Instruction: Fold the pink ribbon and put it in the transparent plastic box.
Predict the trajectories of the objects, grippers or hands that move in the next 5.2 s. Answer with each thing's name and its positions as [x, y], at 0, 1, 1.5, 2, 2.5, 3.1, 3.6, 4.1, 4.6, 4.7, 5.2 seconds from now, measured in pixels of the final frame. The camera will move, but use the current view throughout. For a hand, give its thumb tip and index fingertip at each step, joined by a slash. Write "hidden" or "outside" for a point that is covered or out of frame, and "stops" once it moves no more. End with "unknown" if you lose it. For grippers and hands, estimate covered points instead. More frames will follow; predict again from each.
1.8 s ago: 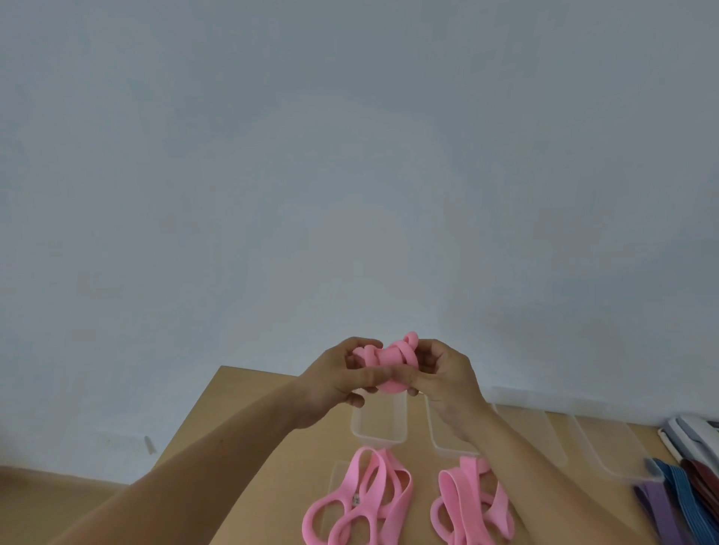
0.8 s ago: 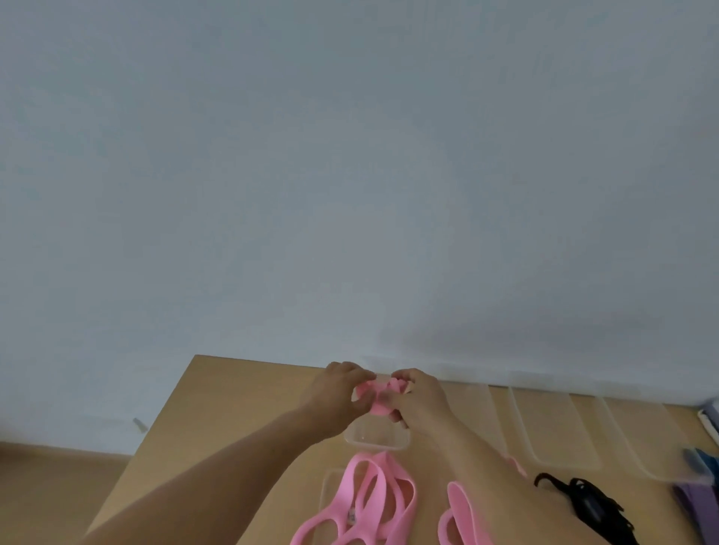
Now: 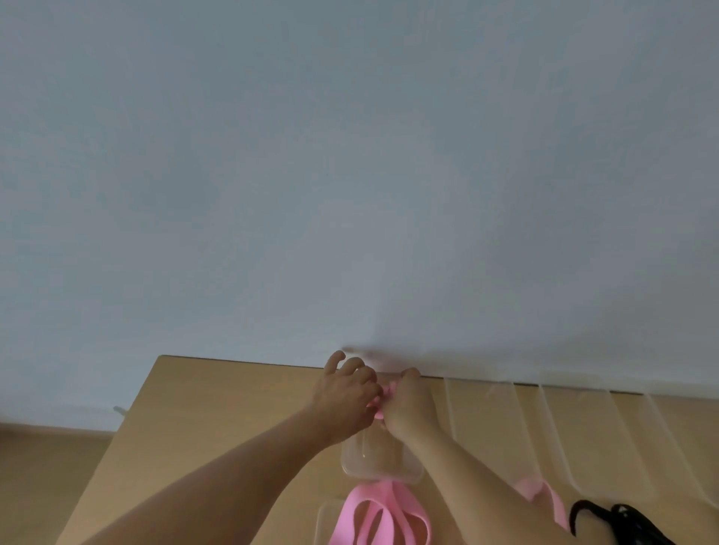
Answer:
pink resistance band with ring handles: [383, 400] [387, 399] [383, 401] [384, 389] [381, 401] [374, 403] [386, 312] [366, 274] [383, 295] [388, 293] [358, 309]
left hand: [363, 424]/[363, 413] [363, 416]/[359, 416] [368, 418]/[368, 408] [364, 382]/[366, 362] [375, 420]/[374, 409] [354, 395]/[356, 386] [370, 310]/[373, 329] [336, 263]/[345, 268] [332, 292]/[357, 301] [357, 316]/[373, 288] [324, 309]/[344, 304]
right hand: [377, 400]/[392, 390] [399, 414]/[410, 403] [393, 393]/[394, 384] [405, 371]/[399, 377] [399, 384]/[393, 373] [384, 410]/[372, 394] [386, 322]/[394, 295] [373, 284]/[374, 261] [379, 294]/[367, 308] [393, 282]/[377, 302] [350, 320]/[336, 336]

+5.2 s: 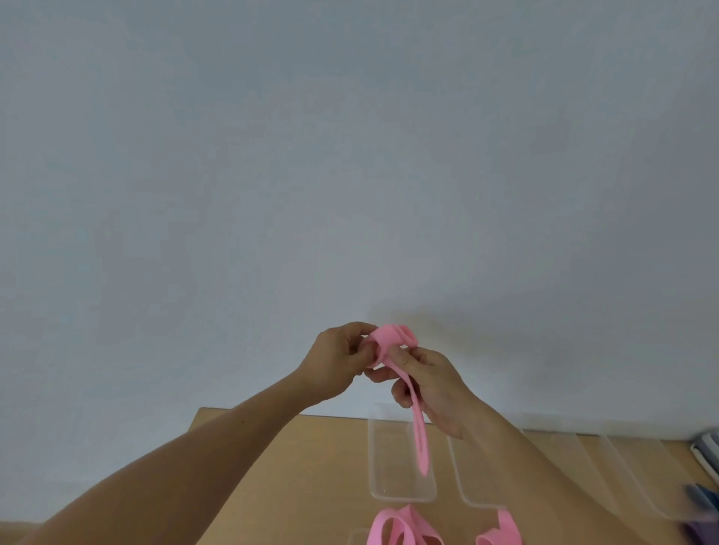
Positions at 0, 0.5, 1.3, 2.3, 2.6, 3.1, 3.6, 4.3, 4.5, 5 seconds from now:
pink resistance band with ring handles: [392, 343] [392, 353] [451, 378] [411, 378] [421, 377] [412, 383] [399, 382] [400, 398] [399, 402] [388, 392]
left hand: [370, 344]/[382, 341] [373, 354]/[388, 364] [430, 378]/[435, 345] [386, 368]/[413, 350] [405, 347]/[408, 361] [409, 380]/[401, 371] [395, 384]/[395, 363] [393, 405]/[396, 381] [391, 408]/[396, 386] [387, 395]/[376, 376]
right hand: [390, 347]/[378, 362] [408, 361]/[402, 375] [459, 362]/[439, 375] [413, 353]/[400, 374] [424, 364]/[411, 365] [415, 386]/[406, 363] [418, 383]/[405, 381] [414, 407]/[412, 398] [412, 412]/[414, 403] [409, 395]/[402, 386]

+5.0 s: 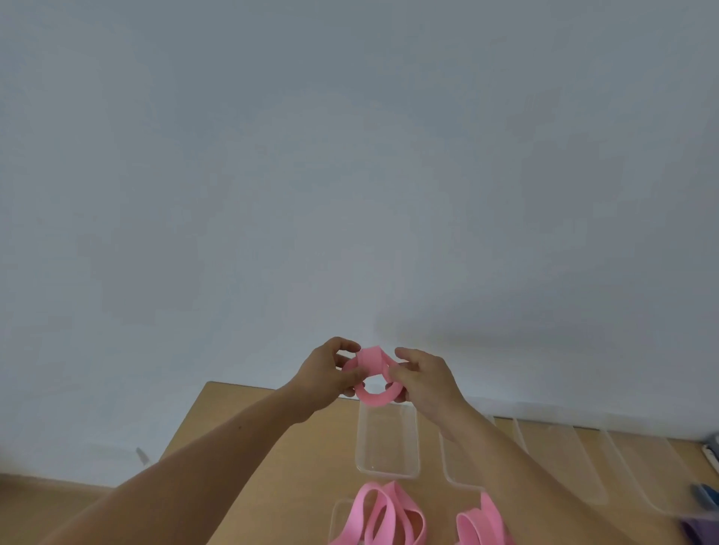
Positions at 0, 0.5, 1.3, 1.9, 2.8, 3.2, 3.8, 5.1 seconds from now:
pink resistance band with ring handles: [374, 370] [390, 414] [387, 424] [383, 423] [383, 416] [395, 421] stops
pink resistance band with ring handles: [368, 514] [368, 514] [368, 514] [368, 514] [368, 514] [368, 514] outside [328, 470]
left hand: [369, 371]/[361, 353] [384, 404]/[383, 391] [377, 402]/[378, 395] [371, 405]/[379, 398] [367, 407]/[370, 389] [338, 480]/[340, 447] [341, 535]/[352, 472] [346, 442]/[351, 452]
right hand: [390, 371]/[385, 363] [399, 403]/[403, 398] [393, 444]/[401, 428] [400, 434]/[397, 413] [397, 439]/[396, 418] [380, 473]/[381, 470] [364, 517]/[370, 527] [384, 405]/[377, 404]

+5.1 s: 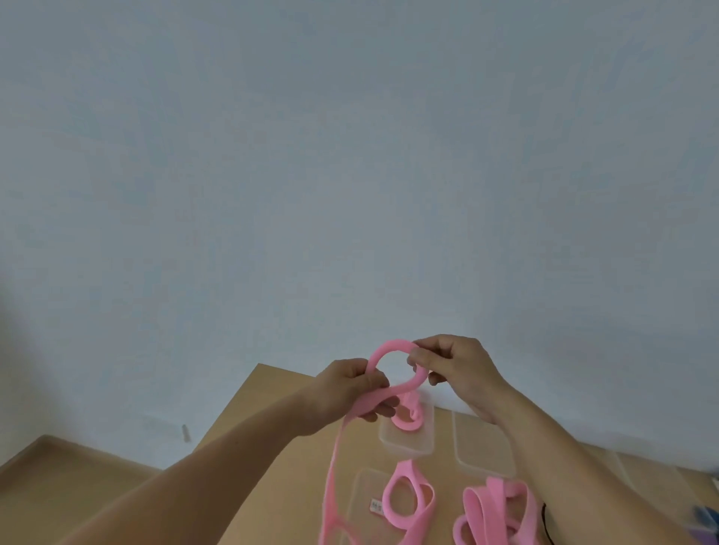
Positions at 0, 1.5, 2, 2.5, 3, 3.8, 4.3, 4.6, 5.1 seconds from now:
pink resistance band with ring handles: [366, 402] [411, 418] [404, 412] [409, 419] [414, 414] [401, 410] [402, 419] [413, 410] [399, 421]
left hand: [382, 378]/[384, 390] [415, 382]/[411, 375] [413, 381]/[411, 377] [419, 380]/[412, 394] [413, 370]/[427, 389] [416, 388]/[407, 376] [424, 382]/[425, 385] [420, 373]/[431, 382] [420, 396]/[415, 374]
right hand: [412, 355]/[407, 354] [428, 382]/[426, 376] [419, 384]/[419, 373] [423, 382]/[425, 374] [433, 383]/[426, 375] [420, 380]/[425, 383] [422, 373]/[428, 367] [426, 385]/[428, 375] [430, 376]/[431, 380]

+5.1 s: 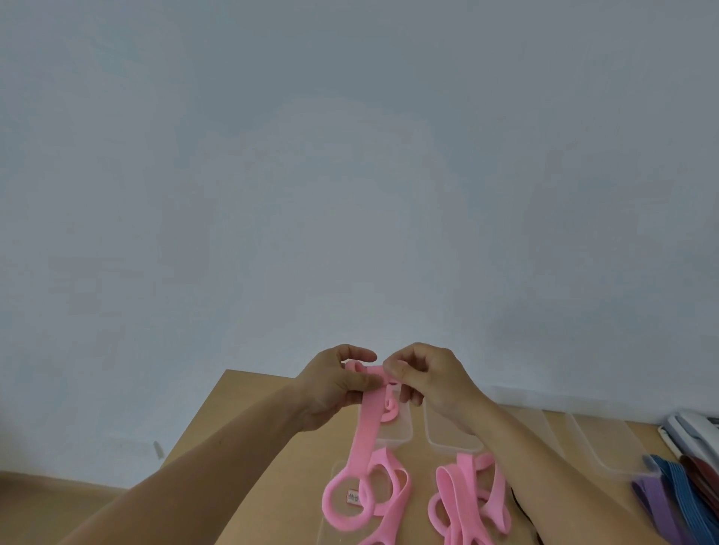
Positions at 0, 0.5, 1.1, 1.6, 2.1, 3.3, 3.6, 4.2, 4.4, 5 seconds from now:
pink resistance band with ring handles: [370, 411] [379, 403] [376, 395] [377, 401] [376, 409] [377, 402] [375, 397] [378, 391] [379, 388] [376, 397]
left hand: [380, 385]/[375, 364] [384, 380]/[384, 383] [381, 382]/[378, 359] [384, 387]/[386, 381] [382, 388]/[378, 371] [377, 383]/[391, 392] [379, 388]/[381, 372] [381, 397]/[392, 391] [378, 374]/[391, 382] [381, 409]/[376, 371]
right hand: [387, 365]/[389, 368] [387, 375]/[390, 364] [387, 368]/[389, 368] [389, 384]/[393, 369] [394, 375]/[395, 362] [385, 388]/[383, 369] [384, 376]/[388, 361] [384, 387]/[384, 367] [385, 394]/[383, 368] [380, 388]/[383, 378]

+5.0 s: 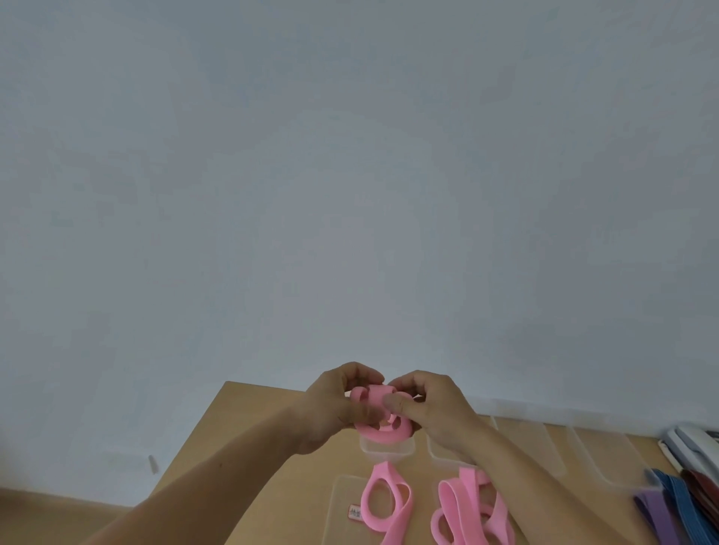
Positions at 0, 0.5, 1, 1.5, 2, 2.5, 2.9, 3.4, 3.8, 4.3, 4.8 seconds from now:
pink resistance band with ring handles: [381, 409] [378, 400] [371, 423] [380, 452] [384, 416] stops
left hand: [386, 421]/[380, 383] [375, 412]/[391, 407] [370, 408]/[376, 421] [375, 445]/[362, 440] [372, 419]/[372, 411] [352, 451]/[358, 437] [366, 415]/[368, 412] [372, 422]/[374, 422] [368, 425]/[377, 419] [362, 430]/[365, 425] [373, 435]/[377, 421]
right hand: [384, 400]/[387, 390] [384, 402]/[385, 385] [378, 429]/[377, 408] [368, 459]/[372, 441] [392, 417]/[381, 417] [383, 423]/[375, 416] [388, 442]/[388, 430] [391, 440]/[392, 430] [391, 442]/[395, 429] [388, 417]/[387, 416] [390, 413]/[391, 416]

